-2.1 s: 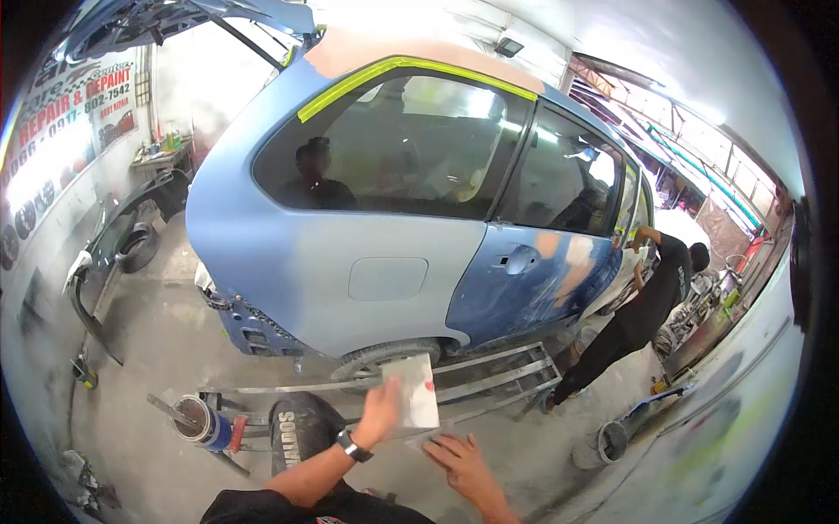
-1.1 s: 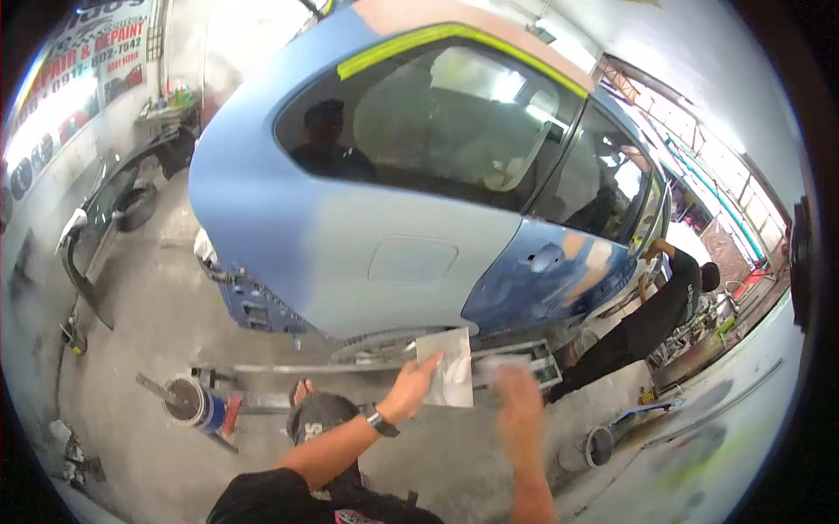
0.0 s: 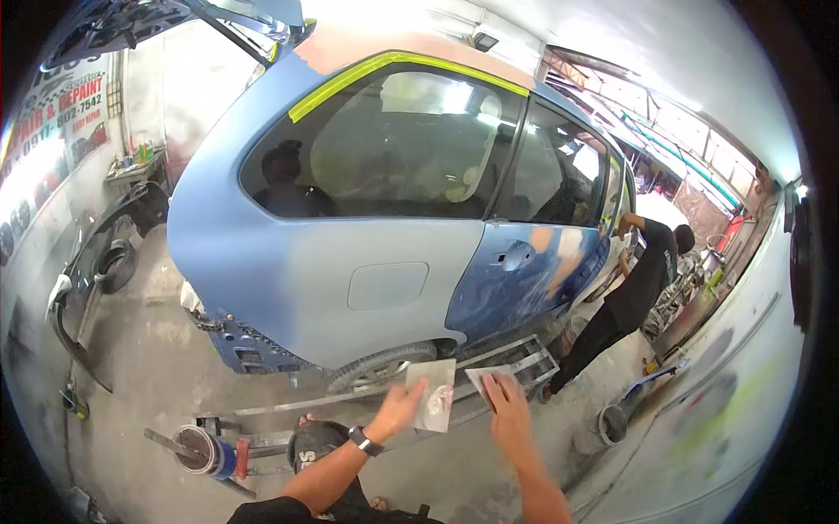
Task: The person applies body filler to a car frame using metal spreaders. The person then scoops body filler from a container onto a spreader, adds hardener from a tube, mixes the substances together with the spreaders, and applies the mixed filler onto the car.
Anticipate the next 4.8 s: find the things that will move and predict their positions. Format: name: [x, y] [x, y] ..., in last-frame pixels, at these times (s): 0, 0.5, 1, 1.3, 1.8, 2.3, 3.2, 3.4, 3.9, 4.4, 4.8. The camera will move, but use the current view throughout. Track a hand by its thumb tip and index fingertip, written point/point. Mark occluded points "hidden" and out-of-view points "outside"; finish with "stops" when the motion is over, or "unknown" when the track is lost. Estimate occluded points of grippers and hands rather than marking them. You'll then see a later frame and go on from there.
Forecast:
square metal spreader: [430, 394] [396, 364] [410, 374] [406, 369] [419, 375] [406, 367] [411, 373] [409, 370] [417, 375] [415, 364] [416, 364]
square metal spreader: [492, 384] [440, 422] [456, 373] [455, 389] [458, 380] [476, 375] [450, 382] [468, 382] [446, 399] [438, 393] [484, 370]
left hand: [422, 378]/[422, 401] [385, 353]/[399, 353] [392, 358]/[411, 361] [396, 355]/[406, 376] [411, 361]/[414, 387] [394, 354]/[407, 366] [397, 356]/[409, 364] [398, 356]/[405, 375] [409, 363]/[413, 385] [405, 353]/[427, 351] [405, 350]/[419, 357]
right hand: [493, 409]/[482, 383] [467, 435]/[445, 420] [464, 397]/[447, 370] [468, 399]/[455, 372] [465, 397]/[449, 373] [474, 404]/[463, 371] [457, 403]/[446, 374] [475, 399]/[463, 374] [445, 423]/[432, 408] [441, 414]/[434, 390] [482, 395]/[474, 370]

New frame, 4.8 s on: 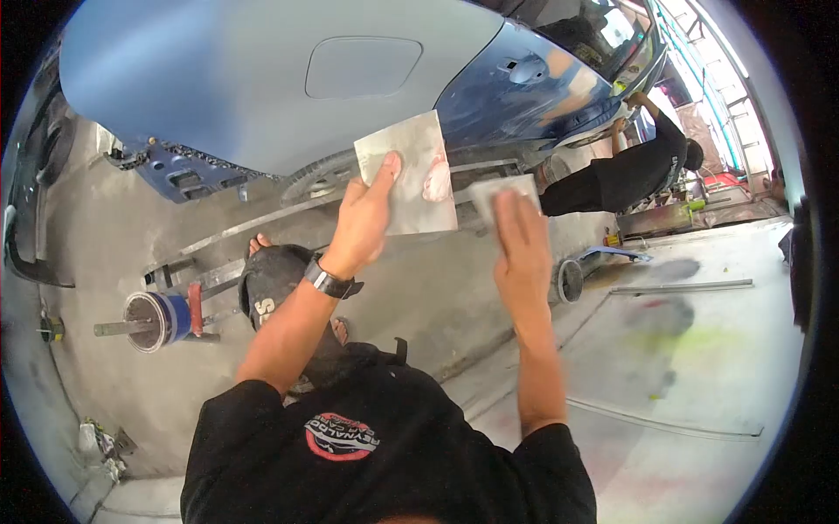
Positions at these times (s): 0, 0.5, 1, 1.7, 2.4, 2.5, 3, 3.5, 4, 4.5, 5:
square metal spreader: [408, 177] [412, 183] [421, 192] [420, 195] [424, 193] [417, 184] [396, 182] [408, 183] [414, 182] [395, 179] [434, 221]
square metal spreader: [503, 200] [504, 210] [482, 211] [454, 232] [480, 192] [488, 210] [463, 223] [458, 202] [465, 208] [488, 234] [474, 226]
left hand: [393, 154]/[412, 166] [400, 164]/[410, 194] [414, 174]/[426, 188] [417, 183]/[406, 218] [403, 171]/[425, 168] [393, 165]/[417, 162] [384, 165]/[394, 203] [385, 157]/[396, 182] [415, 180]/[409, 216] [367, 159]/[390, 159] [422, 196]/[440, 205]
right hand: [493, 235]/[492, 198] [482, 243]/[468, 201] [478, 241]/[471, 200] [451, 259]/[430, 234] [474, 239]/[468, 202] [491, 237]/[483, 199] [462, 246]/[456, 206] [469, 231]/[460, 182] [460, 240]/[441, 209] [494, 272]/[489, 234] [484, 260]/[481, 219]

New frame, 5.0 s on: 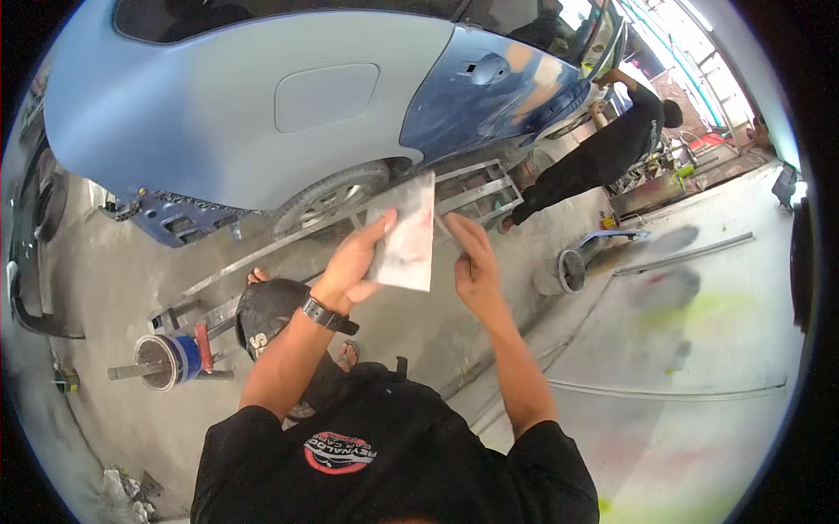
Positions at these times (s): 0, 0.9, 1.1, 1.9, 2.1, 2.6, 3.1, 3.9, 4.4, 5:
square metal spreader: [404, 232] [369, 198] [389, 206] [414, 230] [378, 194] [390, 204] [406, 227] [364, 203] [379, 215] [379, 212]
square metal spreader: [446, 231] [445, 256] [433, 254] [475, 187] [497, 224] [496, 207] [460, 222] [428, 270] [478, 218] [435, 231]
left hand: [388, 211]/[408, 216] [342, 179]/[370, 190] [362, 185]/[394, 183] [404, 209]/[416, 208] [367, 188]/[382, 183] [377, 195]/[392, 188] [392, 204]/[410, 208] [344, 186]/[366, 191] [362, 201]/[380, 203] [372, 202]/[387, 224]
right hand: [462, 262]/[450, 223] [450, 285]/[431, 265] [432, 289]/[429, 255] [499, 218]/[482, 179] [505, 224]/[495, 200] [494, 222]/[498, 203] [467, 248]/[460, 224] [443, 299]/[425, 272] [473, 257]/[459, 217] [452, 257]/[434, 222]

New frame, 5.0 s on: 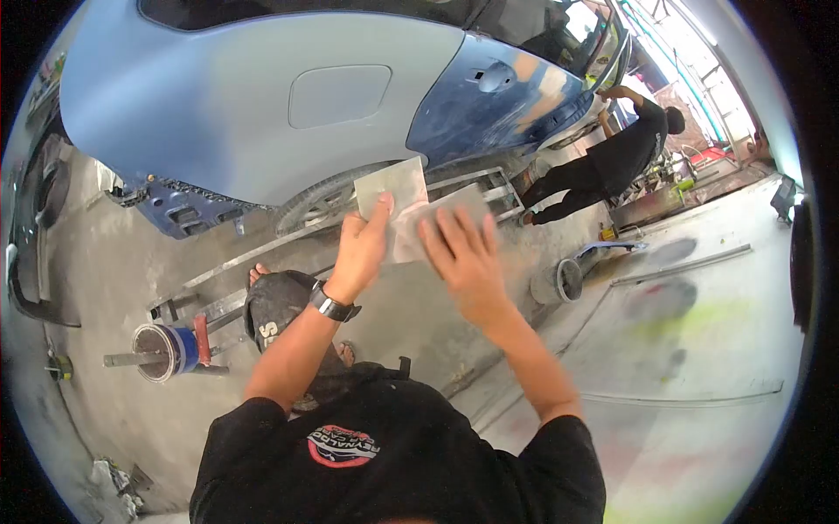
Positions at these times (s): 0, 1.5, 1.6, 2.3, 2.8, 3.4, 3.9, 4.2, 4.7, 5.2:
square metal spreader: [391, 206] [392, 200] [405, 206] [396, 208] [390, 204] [393, 202] [400, 211] [414, 216] [404, 224] [411, 207]
square metal spreader: [444, 225] [465, 242] [467, 240] [480, 227] [455, 236] [429, 274] [444, 251] [490, 237] [447, 270] [457, 253]
left hand: [384, 195]/[398, 217] [361, 183]/[382, 181] [373, 185]/[398, 182] [384, 191]/[402, 212] [366, 179]/[388, 198] [375, 184]/[391, 209] [387, 197]/[404, 202] [408, 201]/[418, 209] [398, 211]/[398, 228] [406, 211]/[423, 205]
right hand: [459, 251]/[444, 216] [465, 277]/[462, 245] [465, 277]/[471, 240] [469, 258]/[451, 221] [460, 257]/[438, 228] [441, 291]/[419, 271] [455, 268]/[441, 228] [494, 262]/[490, 221] [442, 303]/[418, 288] [460, 289]/[459, 256]

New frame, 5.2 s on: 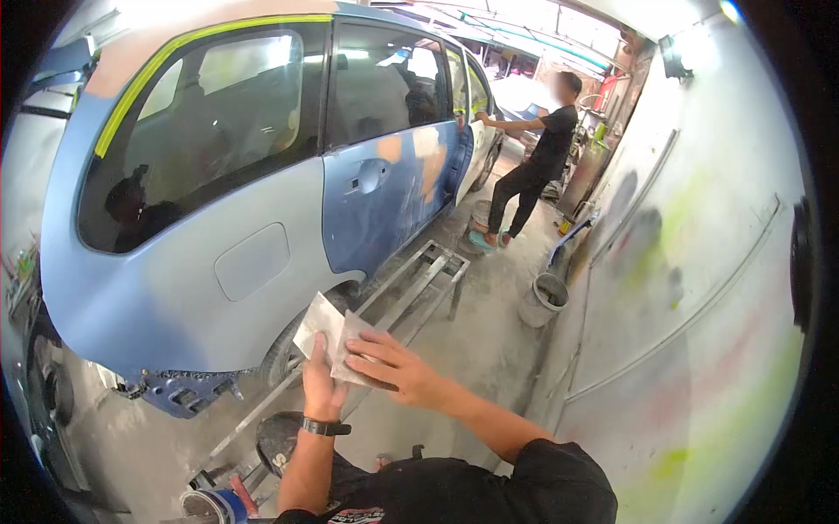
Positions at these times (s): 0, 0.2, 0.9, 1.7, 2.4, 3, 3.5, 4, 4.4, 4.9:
square metal spreader: [323, 331] [342, 342] [353, 340] [367, 348] [356, 336] [364, 331] [309, 309] [292, 311] [312, 148] [225, 39]
square metal spreader: [357, 351] [381, 328] [430, 329] [403, 301] [390, 343] [408, 334] [374, 231] [450, 361] [355, 144] [390, 87]
left hand: [319, 336]/[333, 325] [331, 338]/[339, 328] [343, 336]/[352, 330] [356, 337]/[367, 359] [339, 327]/[360, 322] [360, 322]/[373, 330] [298, 294]/[320, 302] [283, 299]/[303, 310] [294, 137]/[315, 157] [219, 33]/[236, 42]
right hand: [379, 374]/[352, 354] [395, 361]/[368, 338] [439, 321]/[431, 318] [415, 328]/[389, 315] [403, 361]/[384, 342] [419, 338]/[409, 319] [374, 241]/[376, 230] [450, 363]/[453, 353] [350, 142]/[359, 145] [396, 75]/[396, 86]

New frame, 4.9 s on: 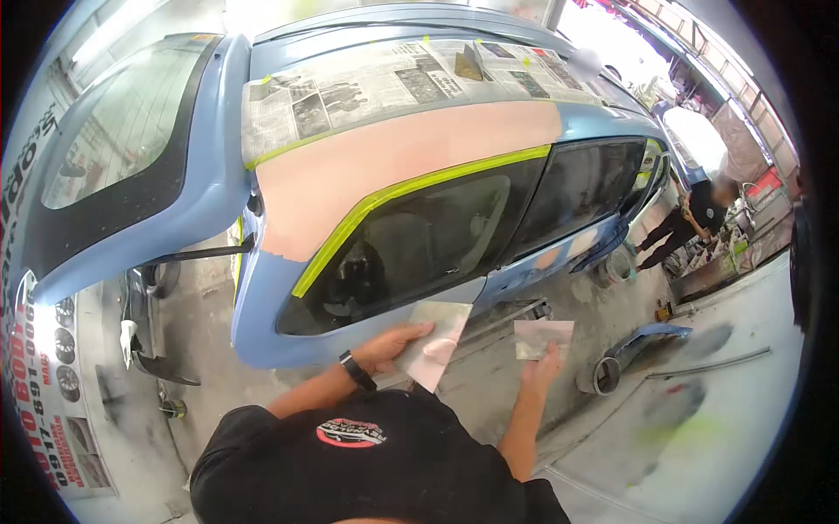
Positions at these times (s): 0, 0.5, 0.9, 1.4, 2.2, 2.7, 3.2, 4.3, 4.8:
square metal spreader: [434, 342] [369, 325] [357, 277] [351, 265] [387, 249] [399, 253] [377, 73] [402, 69] [407, 72]
square metal spreader: [543, 341] [490, 313] [459, 327] [427, 309] [450, 265] [457, 273] [485, 267] [487, 192] [481, 188]
left hand: [429, 326]/[443, 334] [361, 308]/[381, 317] [347, 252]/[370, 262] [343, 240]/[365, 250] [403, 215]/[405, 232] [408, 228]/[412, 234] [377, 56]/[387, 72] [397, 60]/[414, 73] [403, 62]/[417, 73]
right hand: [551, 340]/[551, 331] [504, 321]/[509, 309] [460, 347]/[463, 322] [440, 340]/[427, 307] [447, 312]/[425, 286] [454, 316]/[430, 295] [505, 273]/[502, 258] [491, 198]/[485, 185] [486, 192]/[480, 179]

